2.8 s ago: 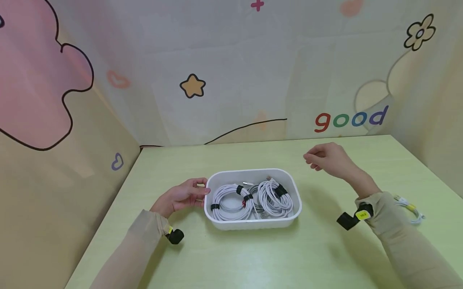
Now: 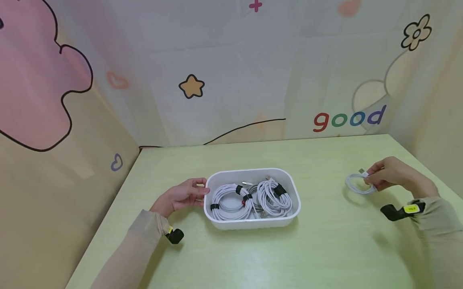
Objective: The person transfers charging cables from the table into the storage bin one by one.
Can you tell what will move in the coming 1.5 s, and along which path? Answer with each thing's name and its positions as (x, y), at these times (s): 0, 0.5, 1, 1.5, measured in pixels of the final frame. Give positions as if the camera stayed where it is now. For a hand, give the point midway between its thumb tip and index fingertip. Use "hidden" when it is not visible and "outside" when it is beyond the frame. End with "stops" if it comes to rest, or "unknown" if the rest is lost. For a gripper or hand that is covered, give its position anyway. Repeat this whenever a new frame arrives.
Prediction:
small coiled white charging cable: (360, 183) (343, 175) (323, 170) (303, 168)
right hand: (358, 177) (342, 170) (322, 165) (304, 163)

